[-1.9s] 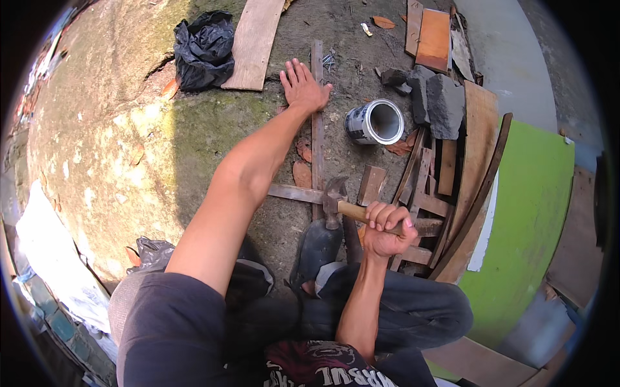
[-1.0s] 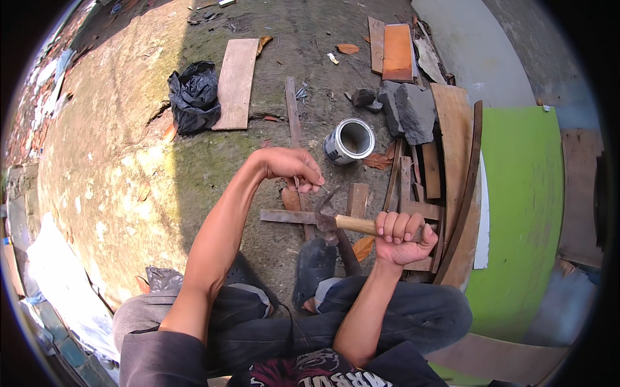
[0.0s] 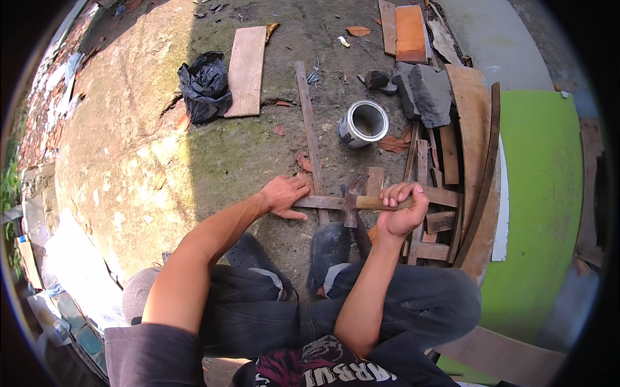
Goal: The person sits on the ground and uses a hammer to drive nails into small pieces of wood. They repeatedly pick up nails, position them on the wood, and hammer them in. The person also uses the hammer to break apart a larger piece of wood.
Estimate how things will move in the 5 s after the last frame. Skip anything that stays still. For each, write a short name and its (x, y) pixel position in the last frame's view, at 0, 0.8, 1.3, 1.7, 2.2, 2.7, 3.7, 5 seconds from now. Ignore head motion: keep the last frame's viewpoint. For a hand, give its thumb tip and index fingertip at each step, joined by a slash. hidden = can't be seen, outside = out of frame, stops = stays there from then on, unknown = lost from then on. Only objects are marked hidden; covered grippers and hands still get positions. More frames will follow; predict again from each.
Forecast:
claw hammer with wooden handle: (373, 202) (366, 228) (357, 252) (351, 223) (341, 171) (334, 152) (340, 175) (339, 159)
short wooden slat: (318, 202) (315, 167) (324, 188) (324, 189) (309, 187) (311, 188) stops
left hand: (306, 214)/(303, 192) (323, 181)/(303, 162) (333, 200)/(316, 191) (330, 198)/(317, 182) (323, 196)/(312, 178) (314, 196)/(313, 188) (308, 195)/(309, 191) (313, 190)/(312, 188)
right hand: (420, 187)/(403, 199) (433, 231)/(407, 239) (416, 257)/(392, 264) (406, 206)/(387, 219) (351, 116)/(351, 133) (329, 100)/(332, 113) (362, 127)/(356, 143) (351, 106)/(348, 121)

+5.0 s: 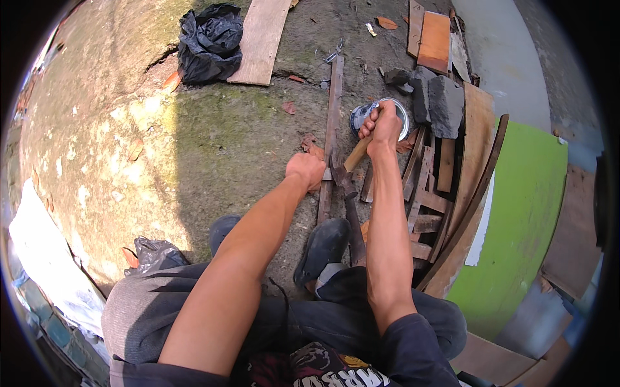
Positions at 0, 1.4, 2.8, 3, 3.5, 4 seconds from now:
claw hammer with wooden handle: (357, 153) (360, 162) (383, 210) (387, 213) (393, 193) (362, 130)
short wooden slat: (319, 174) (315, 173) (317, 184) (320, 181) (330, 147) (319, 153)
left hand: (313, 176)/(311, 174) (309, 180)/(307, 175) (330, 178)/(328, 162) (310, 183)/(310, 166) (325, 153)/(319, 136) (325, 164)/(318, 148)
right hand: (381, 102)/(376, 116) (415, 152)/(398, 157) (423, 212)/(410, 216) (429, 215)/(415, 219) (439, 182)/(424, 189) (377, 76)/(375, 88)

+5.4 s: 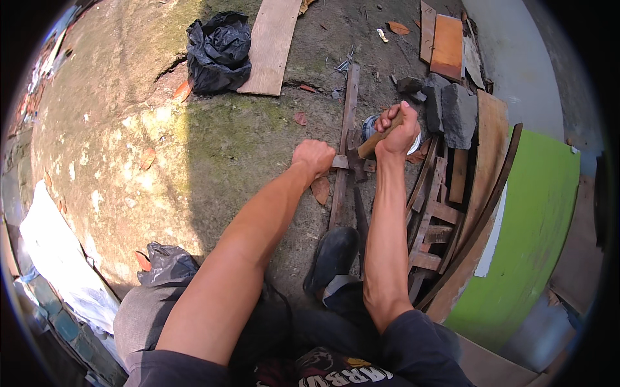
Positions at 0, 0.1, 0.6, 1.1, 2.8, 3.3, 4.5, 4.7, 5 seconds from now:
claw hammer with wooden handle: (371, 143) (371, 144) (375, 140) (376, 136) (372, 147) (361, 174) (403, 208) (393, 211) (388, 214)
left hand: (316, 167)/(318, 165) (315, 168)/(318, 165) (372, 131)/(367, 116) (357, 80)/(338, 66) (362, 82)/(352, 67) (351, 82)/(340, 68) (368, 146)/(364, 154) (356, 149)/(344, 159) (355, 165)/(346, 175)
right hand: (405, 102)/(394, 114) (405, 103)/(393, 114) (402, 100)/(390, 109) (396, 98)/(382, 95) (394, 109)/(389, 120) (391, 165)/(379, 177) (472, 221)/(451, 232) (462, 222)/(439, 232) (453, 218)/(432, 232)

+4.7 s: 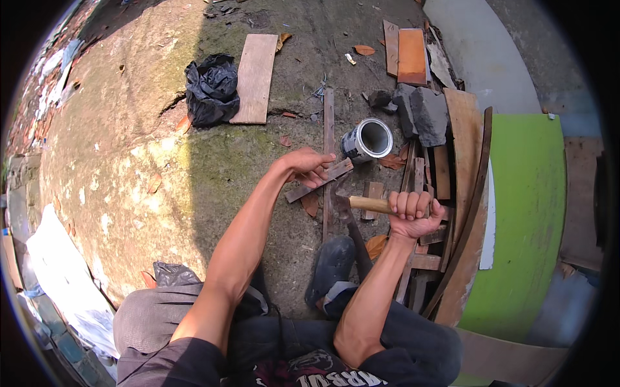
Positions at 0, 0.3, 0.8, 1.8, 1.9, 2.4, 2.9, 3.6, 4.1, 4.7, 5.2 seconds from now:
claw hammer with wooden handle: (372, 204) (369, 208) (357, 216) (405, 208) (405, 196) (415, 154) (364, 139) (360, 179) (345, 145) (338, 135) (338, 137)
short wooden slat: (319, 180) (319, 180) (319, 180) (325, 185) (321, 186) (318, 195) (305, 196) (314, 161) (306, 170) stops
long narrow wooden strip: (328, 164) (328, 164) (328, 164) (328, 164) (328, 164) (327, 195) (323, 186) (322, 181) stops
small metal nail: hidden (334, 182) (310, 112) hidden hidden hidden hidden hidden hidden hidden hidden
left hand: (334, 159)/(327, 170) (335, 173)/(329, 183) (317, 111)/(306, 122) (334, 191)/(328, 166) (332, 194)/(324, 170) (337, 202)/(331, 177) (335, 199)/(329, 183) (322, 164)/(314, 153) (313, 178)/(309, 164) (318, 180)/(304, 166) (303, 171)/(302, 171)
right hand: (440, 201)/(421, 216) (431, 201)/(414, 218) (412, 204)/(398, 223) (461, 178)/(446, 204) (461, 160)/(449, 189) (452, 76)/(454, 110) (375, 79)/(380, 104) (393, 134)/(384, 158) (352, 88)/(352, 106) (337, 78)/(336, 93) (344, 78)/(343, 98)

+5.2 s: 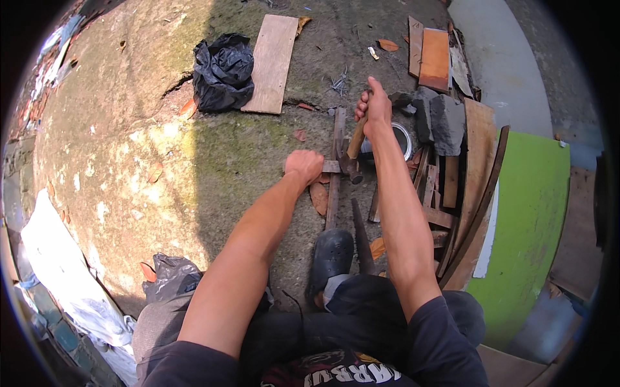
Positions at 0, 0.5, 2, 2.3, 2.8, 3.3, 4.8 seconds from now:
claw hammer with wooden handle: (357, 138) (353, 143) (388, 203) (373, 201) (363, 215) (373, 212) (357, 114)
short wooden slat: (322, 166) (320, 168) (329, 164) (329, 164) (329, 164) (329, 164) (317, 144)
small metal nail: hidden hidden (353, 172) (330, 176) (352, 135) hidden hidden
left hand: (314, 166)/(312, 167) (307, 175)/(309, 171) (354, 166)/(352, 169) (328, 169)/(330, 173) (347, 130)/(346, 135) (327, 134)/(319, 118) (319, 157)/(308, 142)
right hand: (370, 78)/(367, 98) (364, 92)/(361, 104) (453, 209)/(434, 222) (433, 188)/(419, 206) (393, 178)/(384, 199) (414, 178)/(401, 198) (359, 64)/(359, 72)

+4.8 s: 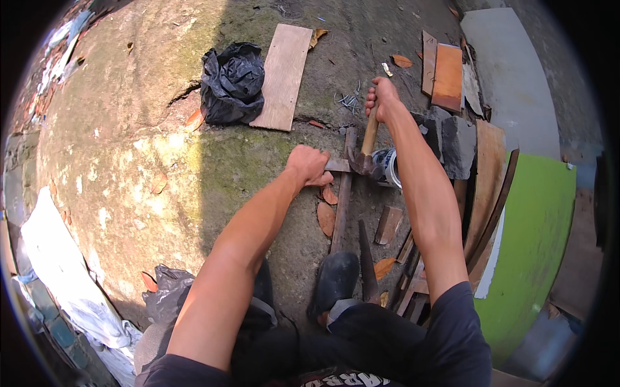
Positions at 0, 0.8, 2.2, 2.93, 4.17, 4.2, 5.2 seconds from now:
claw hammer with wooden handle: (370, 134) (367, 132) (400, 218) (395, 234) (401, 247) (402, 247) (404, 274)
short wooden slat: (328, 164) (331, 163) (337, 161) (337, 161) (334, 165) (333, 165) (303, 166)
long narrow wooden strip: (344, 196) (344, 196) (344, 196) (344, 196) (344, 196) (344, 196) (326, 203)
small metal nail: hidden hidden (373, 165) (364, 196) hidden hidden hidden
left hand: (329, 177)/(318, 160) (327, 173)/(321, 166) (373, 161)/(362, 174) (364, 187)/(363, 192) (348, 187)/(359, 175) (348, 187)/(360, 177) (341, 221)/(333, 207)
right hand: (375, 82)/(374, 90) (382, 80)/(379, 93) (459, 231)/(443, 240) (453, 238)/(436, 249) (446, 239)/(430, 251) (447, 239)/(432, 251) (469, 284)/(446, 295)

